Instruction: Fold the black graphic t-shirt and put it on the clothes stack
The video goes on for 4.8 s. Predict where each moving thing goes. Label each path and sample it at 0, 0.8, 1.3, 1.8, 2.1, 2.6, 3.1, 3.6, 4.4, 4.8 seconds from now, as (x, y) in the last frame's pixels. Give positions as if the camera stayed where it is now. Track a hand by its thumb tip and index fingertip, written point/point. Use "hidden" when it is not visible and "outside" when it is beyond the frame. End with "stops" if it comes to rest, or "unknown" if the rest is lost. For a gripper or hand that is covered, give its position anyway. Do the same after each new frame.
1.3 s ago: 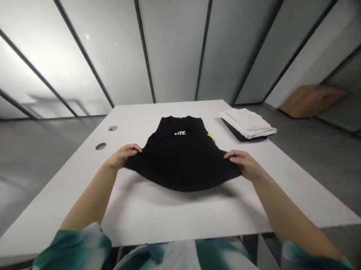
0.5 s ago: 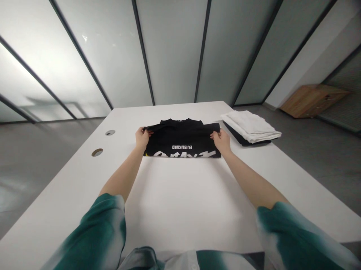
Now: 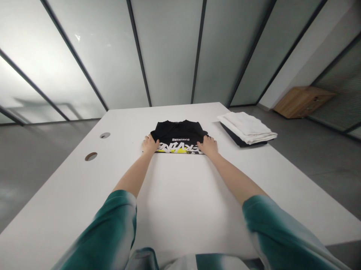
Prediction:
black graphic t-shirt: (179, 138) (180, 152) (180, 151) (178, 149) stops
left hand: (157, 140)/(151, 136) (154, 151)/(158, 145) (144, 134)/(147, 134) (149, 140)/(141, 134) (146, 155)/(137, 147) (145, 160)/(142, 151) (162, 152)/(157, 144) (163, 152)/(157, 144) (163, 152)/(158, 144) (173, 137)/(172, 131)
right hand: (198, 142)/(203, 140) (209, 142)/(210, 144) (209, 129)/(207, 129) (201, 136)/(206, 129) (209, 151)/(210, 143) (211, 151)/(208, 146) (197, 150)/(199, 142) (199, 150)/(201, 143) (207, 143)/(205, 141) (193, 168)/(193, 171)

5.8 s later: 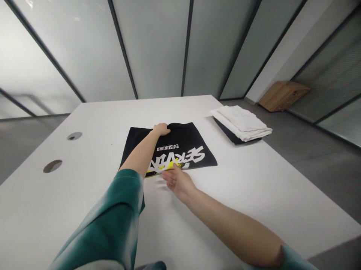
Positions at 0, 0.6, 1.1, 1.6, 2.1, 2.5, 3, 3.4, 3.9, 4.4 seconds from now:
black graphic t-shirt: (168, 149) (171, 150) (174, 146) (180, 106) (176, 144) (177, 145) (178, 146) (178, 146) (175, 145) (175, 145)
left hand: (168, 131)/(166, 129) (167, 128)/(166, 128) (153, 115)/(153, 111) (147, 99)/(146, 93) (152, 142)/(148, 139) (151, 144)/(152, 140) (151, 147)/(152, 144) (157, 144)/(156, 137) (169, 153)/(165, 142) (161, 147)/(156, 140)
right hand: (172, 165)/(169, 170) (173, 170)/(174, 167) (212, 138)/(219, 134) (213, 107)/(213, 104) (199, 140)/(201, 137) (199, 138)/(196, 136) (200, 140)/(197, 139) (197, 137)/(195, 133) (178, 151)/(181, 141) unknown

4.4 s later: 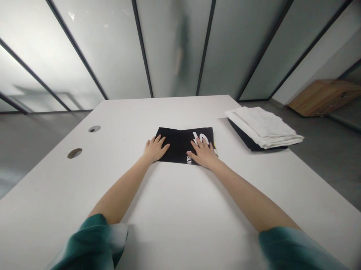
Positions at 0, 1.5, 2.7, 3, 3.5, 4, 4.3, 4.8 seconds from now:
black graphic t-shirt: (184, 146) (167, 144) (176, 152) (177, 153) (179, 144) (180, 137) (181, 140) (180, 135)
left hand: (169, 145)/(165, 138) (162, 145)/(153, 145) (165, 143)/(165, 138) (163, 141)/(165, 137) (164, 129)/(168, 125) (165, 146)/(168, 140) (168, 140)/(165, 135) (164, 137)/(165, 130)

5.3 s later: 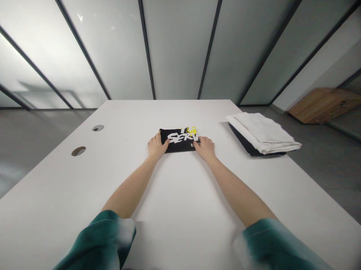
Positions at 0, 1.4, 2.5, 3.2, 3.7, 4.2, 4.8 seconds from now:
black graphic t-shirt: (180, 140) (185, 147) hidden (262, 126) (266, 126) stops
left hand: (167, 139)/(160, 132) (172, 145)/(169, 140) (169, 142)/(169, 138) (169, 143)/(168, 139) (167, 143)/(166, 139) (171, 147)/(167, 138) (175, 150)/(167, 139)

